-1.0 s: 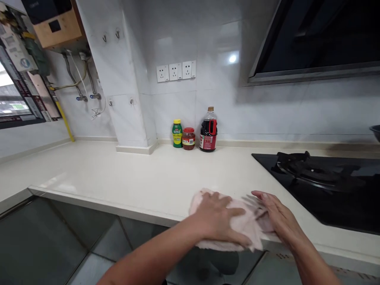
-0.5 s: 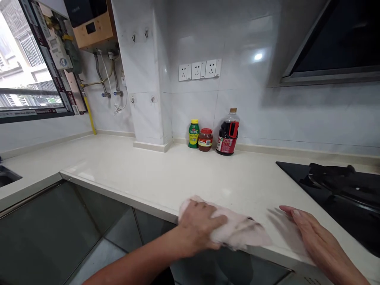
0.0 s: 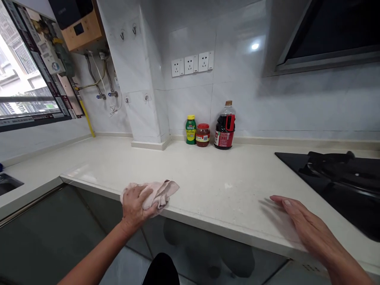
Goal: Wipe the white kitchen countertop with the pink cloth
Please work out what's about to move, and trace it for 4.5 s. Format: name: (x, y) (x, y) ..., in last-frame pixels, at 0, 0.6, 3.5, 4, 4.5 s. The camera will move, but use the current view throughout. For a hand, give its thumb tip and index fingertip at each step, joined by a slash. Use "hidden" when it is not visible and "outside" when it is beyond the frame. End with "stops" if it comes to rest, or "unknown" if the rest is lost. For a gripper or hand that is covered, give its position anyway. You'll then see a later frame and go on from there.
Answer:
pink cloth: (151, 196) (259, 235) (187, 170) (237, 163) (303, 220)
left hand: (155, 201)/(152, 192) (272, 255)/(282, 238) (195, 167)/(191, 163) (254, 163)/(246, 158) (348, 246)/(347, 227)

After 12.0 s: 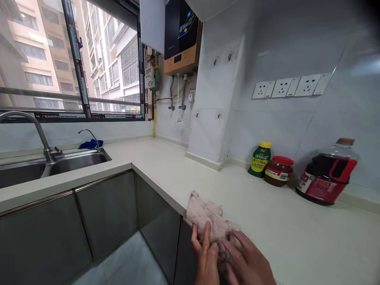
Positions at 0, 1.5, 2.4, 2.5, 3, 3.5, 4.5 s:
pink cloth: (211, 224) (208, 219) outside outside (348, 274) (336, 188) (288, 237)
left hand: (211, 243)/(206, 227) (214, 228)/(215, 223) outside outside/(321, 282) (265, 258)/(261, 230) (228, 206)/(227, 202) (220, 197)/(220, 196)
right hand: (230, 262)/(217, 239) (194, 227)/(196, 214) outside outside outside (311, 161)/(317, 157) (325, 231)/(324, 228)

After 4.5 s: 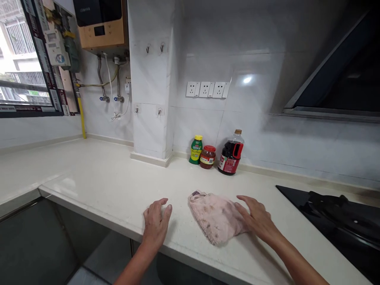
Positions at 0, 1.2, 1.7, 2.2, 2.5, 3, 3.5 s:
pink cloth: (218, 216) (278, 278) (174, 235) (280, 281) outside (266, 275) outside
left hand: (168, 207)/(168, 203) (171, 207)/(175, 206) (165, 204)/(166, 201) (174, 208)/(171, 205) (177, 210)/(172, 207) (177, 212)/(174, 208) (178, 215)/(174, 210)
right hand: (236, 204)/(235, 200) outside/(267, 264) (163, 241)/(158, 227) outside/(286, 274) outside outside/(272, 264) outside/(337, 268)

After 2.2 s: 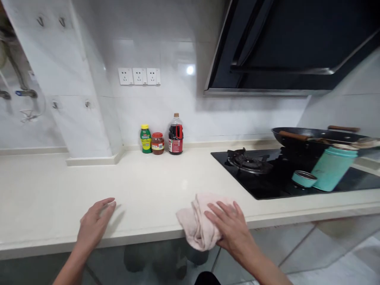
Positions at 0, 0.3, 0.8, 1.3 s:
pink cloth: (205, 221) (252, 214) (196, 222) (237, 206)
left hand: (114, 203)/(114, 202) (118, 204)/(117, 203) (120, 206)/(119, 204) (120, 208)/(119, 205)
right hand: (209, 228)/(207, 214) (252, 216)/(252, 206) (208, 235)/(199, 212) (233, 207)/(236, 196)

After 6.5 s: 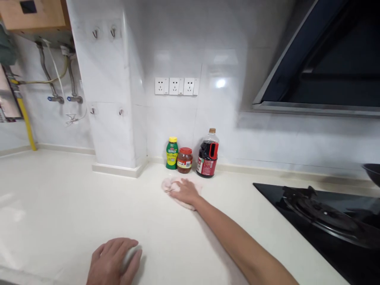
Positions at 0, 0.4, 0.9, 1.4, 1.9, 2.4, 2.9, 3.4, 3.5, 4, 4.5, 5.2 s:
pink cloth: (181, 191) (176, 211) (268, 224) (164, 274) (311, 281) outside outside outside outside outside outside outside
right hand: (169, 195)/(174, 185) (161, 223)/(160, 209) (249, 217)/(256, 208) outside/(154, 254) (294, 274)/(290, 248) outside/(177, 282) outside outside outside outside outside outside

